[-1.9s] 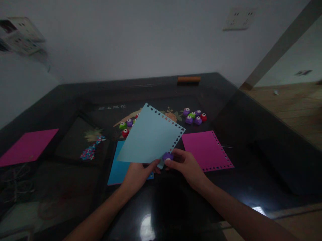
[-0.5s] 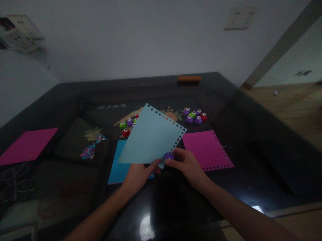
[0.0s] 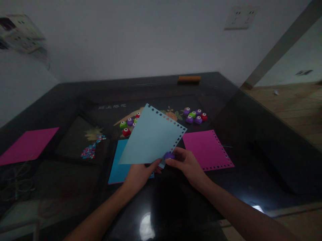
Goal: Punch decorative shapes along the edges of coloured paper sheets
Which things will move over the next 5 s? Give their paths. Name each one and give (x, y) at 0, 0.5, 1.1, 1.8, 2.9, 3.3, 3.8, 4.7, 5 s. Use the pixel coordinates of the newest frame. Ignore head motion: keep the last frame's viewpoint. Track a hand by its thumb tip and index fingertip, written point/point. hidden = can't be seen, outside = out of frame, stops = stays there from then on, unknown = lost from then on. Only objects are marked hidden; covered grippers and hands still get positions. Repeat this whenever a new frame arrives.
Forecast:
left hand: (159, 159)/(159, 169) (160, 159)/(160, 162) (158, 158)/(158, 167) (157, 158)/(157, 165) (159, 160)/(160, 169) (159, 161)/(160, 170) (158, 161)/(158, 163) (159, 156)/(159, 161) (158, 154)/(158, 160)
right hand: (165, 161)/(165, 155) (166, 161)/(164, 154) (164, 163)/(163, 154) (164, 164)/(165, 156) (165, 163)/(165, 156) (166, 163)/(165, 154) (163, 169)/(164, 155) (169, 166)/(167, 148) (170, 166)/(167, 147)

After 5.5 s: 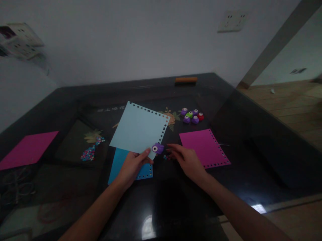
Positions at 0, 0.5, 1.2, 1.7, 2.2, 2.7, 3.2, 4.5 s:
pale blue paper sheet: (140, 130) (141, 130) (150, 132) (156, 135) (156, 136) (159, 133) (158, 130) (154, 134)
purple craft punch: (158, 149) (159, 149) (167, 149) (172, 147) (173, 150) (172, 151) (172, 151) (186, 122)
left hand: (153, 149)/(152, 156) (152, 150)/(153, 157) (160, 152)/(162, 162) (162, 145)/(161, 149) (160, 146)/(162, 147) (162, 146)/(163, 141) (159, 142)/(164, 145) (154, 144)/(153, 134)
right hand: (172, 151)/(165, 146) (170, 153)/(164, 151) (169, 153)/(163, 146) (173, 151)/(169, 145) (174, 152)/(170, 149) (174, 153)/(170, 150) (174, 154)/(168, 148) (186, 126)/(185, 118)

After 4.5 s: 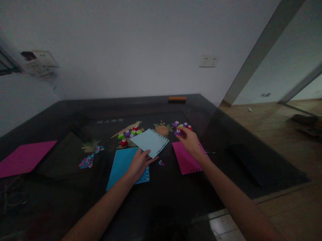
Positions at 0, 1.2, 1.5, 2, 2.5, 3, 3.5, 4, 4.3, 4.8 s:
pale blue paper sheet: (150, 142) (158, 139) (168, 146) (172, 147) (175, 146) (190, 142) (195, 152) (194, 154) (194, 154) (192, 157)
left hand: (151, 151)/(150, 143) (152, 148)/(152, 141) (160, 154)/(162, 150) (162, 157)/(165, 153) (162, 155)/(164, 150) (164, 161)/(169, 154) (176, 176)/(183, 163) stops
right hand: (178, 136)/(176, 129) (183, 133)/(181, 132) (183, 143)/(181, 142) (184, 145)/(183, 143) (187, 143)/(186, 141) (201, 139)/(202, 136) (203, 147)/(204, 142) (202, 149)/(203, 144) (202, 149)/(202, 144) (206, 147)/(206, 145)

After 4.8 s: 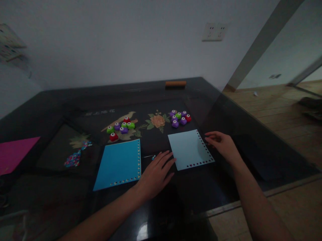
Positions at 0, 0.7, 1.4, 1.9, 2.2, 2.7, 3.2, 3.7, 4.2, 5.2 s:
left hand: (171, 173)/(177, 160) (171, 173)/(177, 163) (171, 173)/(176, 163) (171, 172)/(176, 163) (166, 170)/(173, 160) (114, 144)/(119, 138) (110, 144)/(114, 142) (119, 157)/(117, 143) stops
right hand: (206, 139)/(205, 136) (204, 139)/(203, 137) (204, 139)/(203, 137) (205, 139)/(204, 137) (205, 139)/(204, 137) (206, 137)/(205, 136) (171, 139)/(170, 140) (131, 155)/(135, 139) (132, 155)/(133, 140) (135, 148)/(132, 139)

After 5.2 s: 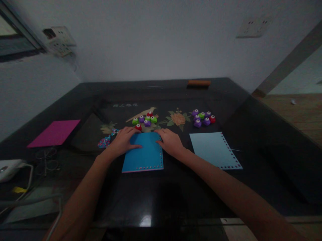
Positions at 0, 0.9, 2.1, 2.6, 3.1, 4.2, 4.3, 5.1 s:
bright blue paper sheet: (144, 152) (144, 152) (174, 137) (180, 127) (181, 128) (185, 125) (185, 125) (187, 123)
left hand: (142, 147)/(141, 134) (141, 146)/(141, 134) (163, 143)/(161, 150) (167, 134)/(163, 143) (168, 135)/(164, 143) (153, 119)/(154, 123) (144, 115)/(146, 118) (143, 120)/(143, 117)
right hand: (157, 141)/(155, 132) (157, 141)/(156, 138) (186, 125)/(188, 126) (190, 136)/(189, 139) (186, 143)/(184, 141) (186, 141)/(186, 141) (186, 140)/(187, 141) (187, 138)/(189, 142)

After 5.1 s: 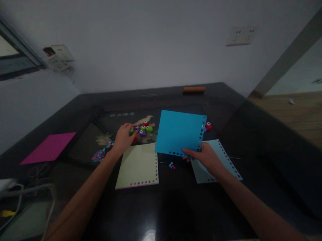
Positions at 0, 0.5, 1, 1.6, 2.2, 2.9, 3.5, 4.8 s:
purple craft punch: (137, 129) (137, 129) (135, 125) (152, 148) (161, 157) (162, 159) (161, 158) (159, 157)
left hand: (138, 130)/(138, 127) (138, 128)/(136, 124) (138, 126)/(136, 124) (158, 151)/(156, 141) (164, 159)/(163, 152) (165, 163)/(164, 151) (164, 162)/(163, 151) (161, 157)/(162, 155)
right hand: (182, 149)/(184, 153) (183, 148)/(185, 152) (183, 149)/(184, 150) (184, 146)/(186, 148) (183, 148)/(183, 149) (180, 151)/(181, 148) (181, 152)/(181, 152) (177, 155)/(177, 151)

